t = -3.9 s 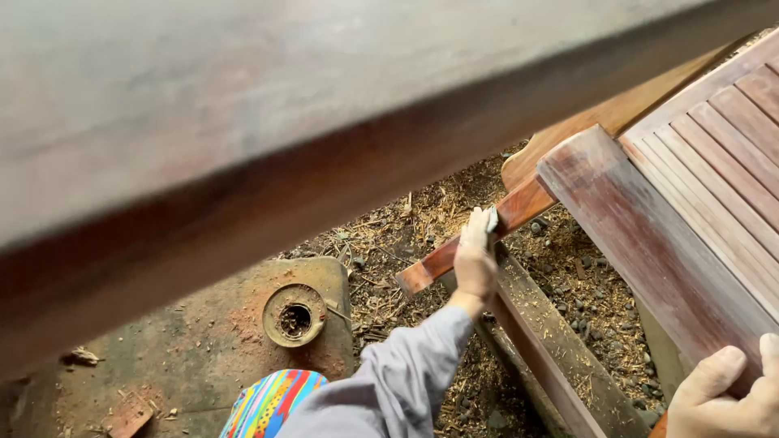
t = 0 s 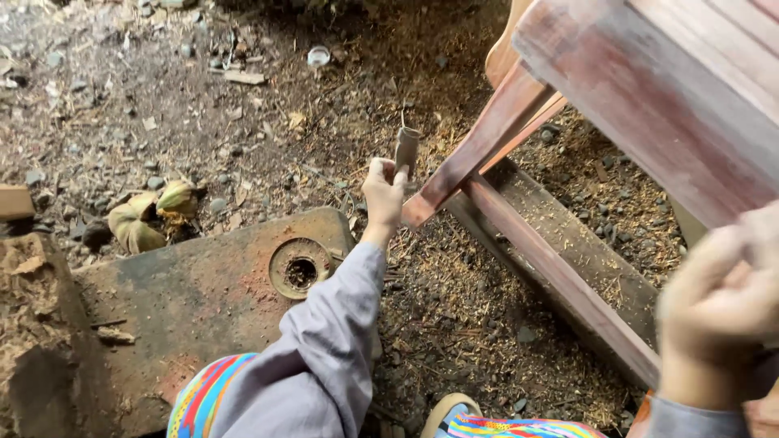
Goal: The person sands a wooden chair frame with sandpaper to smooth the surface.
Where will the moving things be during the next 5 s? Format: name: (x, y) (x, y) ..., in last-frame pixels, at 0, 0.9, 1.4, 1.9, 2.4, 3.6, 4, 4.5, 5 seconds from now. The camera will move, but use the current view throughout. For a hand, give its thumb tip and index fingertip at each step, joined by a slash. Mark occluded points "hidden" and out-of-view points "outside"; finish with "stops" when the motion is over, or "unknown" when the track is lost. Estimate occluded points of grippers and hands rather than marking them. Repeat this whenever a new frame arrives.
folded grey sandpaper: (407, 151) (380, 202) (377, 198) (404, 224) (412, 218) (474, 142) (440, 172) (413, 203) (421, 209)
left hand: (407, 174)/(401, 172) (388, 208)/(398, 222) (379, 210)/(385, 226) (405, 245)/(440, 233) (415, 232)/(421, 228) (361, 239)/(376, 256) (337, 219)/(350, 223) (333, 200)/(341, 199) (199, 205)/(219, 186)
right hand: (700, 243)/(670, 287) (405, 262)/(402, 252) (417, 266)/(419, 254) (410, 251)/(411, 254) (410, 248)/(411, 207) (480, 162)/(469, 143) (446, 198)/(434, 184) (420, 224)/(406, 204) (439, 230)/(416, 211)

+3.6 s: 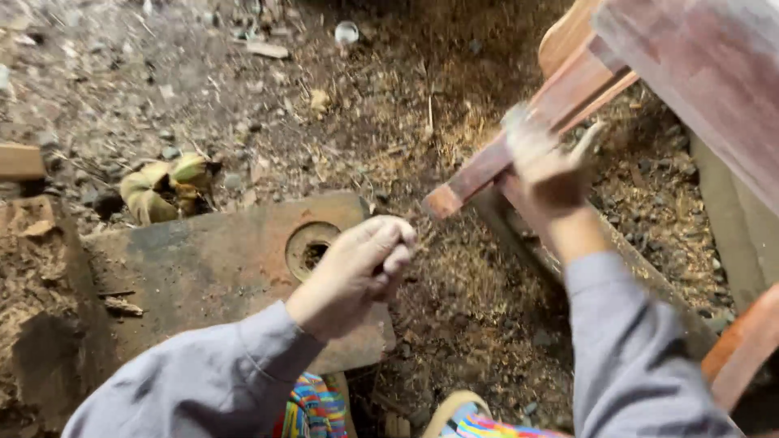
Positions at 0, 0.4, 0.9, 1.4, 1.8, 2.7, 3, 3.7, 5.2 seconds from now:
folded grey sandpaper: (517, 120) (474, 151) (442, 184) (451, 190) (424, 212) (450, 224) (499, 197) hidden hidden
left hand: (397, 217)/(412, 237) (372, 193)/(387, 198) (371, 171)/(379, 170) (236, 157)/(260, 136) (266, 138)/(280, 129) (316, 131)/(334, 130) (363, 139)/(375, 136) (434, 138)/(445, 133) (562, 180)/(565, 177)
right hand: (521, 144)/(511, 121) (478, 181)/(467, 164) (447, 206)/(434, 184) (468, 214)/(446, 192) (437, 226)/(419, 222) (463, 225)/(447, 216) (507, 193)/(517, 182) (512, 184)/(512, 171) (717, 419)/(727, 403)

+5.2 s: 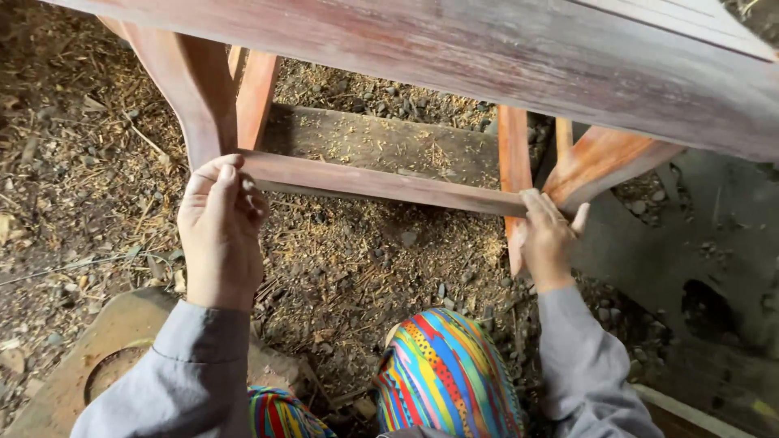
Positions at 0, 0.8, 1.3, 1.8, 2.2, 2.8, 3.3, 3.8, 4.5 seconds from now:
folded grey sandpaper: hidden hidden (578, 155) (587, 141) (594, 130) hidden hidden hidden hidden
left hand: (231, 166)/(238, 157) (266, 156)/(273, 149) (269, 158)/(275, 150) (275, 152)/(280, 145) (276, 152)/(281, 142) (264, 146)/(268, 139) (290, 155)/(292, 150) (293, 162)/(297, 157) (294, 161)/(298, 157)
right hand: (519, 208)/(515, 194) (596, 143)/(601, 155) (571, 166)/(573, 158) (574, 156)/(574, 142) (541, 217)/(533, 204) (568, 219)/(566, 202) (532, 192)/(592, 186) (568, 175)/(636, 171) (609, 146)/(678, 145)

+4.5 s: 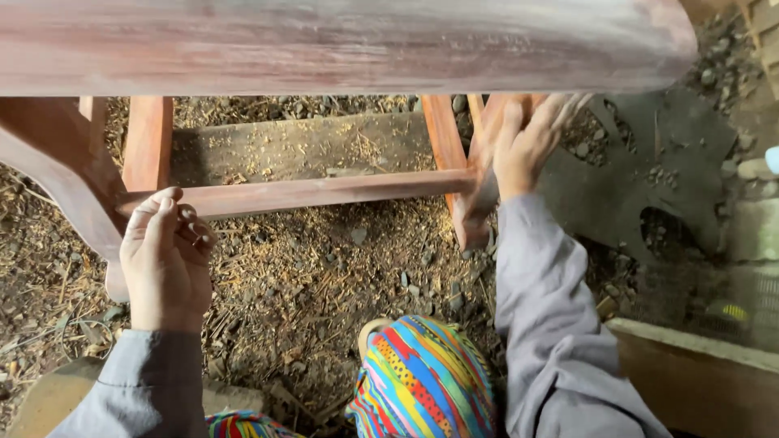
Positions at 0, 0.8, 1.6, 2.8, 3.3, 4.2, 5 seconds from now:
left hand: (169, 199)/(174, 193) (189, 192)/(191, 187) (177, 199)/(177, 195) (157, 205)/(157, 200) (162, 203)/(163, 198) (136, 211)/(143, 203) (154, 211)/(158, 205)
right hand: (512, 107)/(574, 93) (532, 144)/(555, 123) (480, 246)/(469, 236) (480, 266)/(470, 241) (476, 265)/(464, 241) (441, 237)/(445, 234) (456, 268)/(474, 245)

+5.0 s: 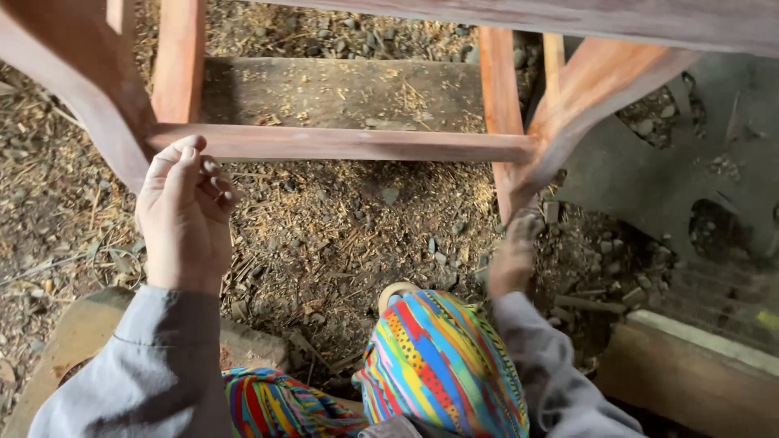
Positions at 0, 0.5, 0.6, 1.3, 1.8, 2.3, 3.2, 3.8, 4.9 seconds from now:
folded grey sandpaper: hidden hidden hidden (552, 185) (560, 164) (587, 153) (635, 107) (689, 64) (731, 71)
left hand: (193, 148)/(196, 142) (201, 152)/(204, 146) (203, 150)/(207, 145) (214, 149)/(216, 144) (225, 142)/(225, 138) (215, 146)/(213, 145) (270, 155)/(263, 135) (296, 205)/(283, 168) (300, 216)/(290, 173)
right hand: (494, 239)/(518, 217) (533, 213)/(547, 202) (557, 214)/(548, 201) (552, 181)/(558, 170) (561, 159)/(575, 156) (580, 153)/(588, 153) (632, 115)/(619, 114) (661, 61)/(683, 50) (699, 63)/(718, 63)

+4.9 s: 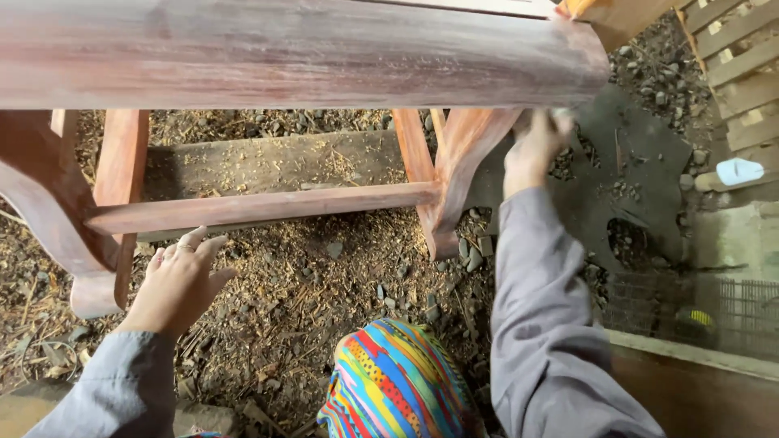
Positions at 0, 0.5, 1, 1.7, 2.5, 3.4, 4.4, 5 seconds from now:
folded grey sandpaper: (560, 119) (616, 52) (655, 40) (653, 12) outside outside outside outside
left hand: (235, 274)/(224, 236) (239, 275)/(227, 237) (241, 279)/(232, 238) (242, 279)/(234, 239) (243, 282)/(234, 244) (249, 276)/(239, 238) (267, 271)/(256, 242) (259, 280)/(249, 248)
right hand: (539, 116)/(549, 115) (616, 58)/(619, 70) (645, 32)/(653, 34) unknown

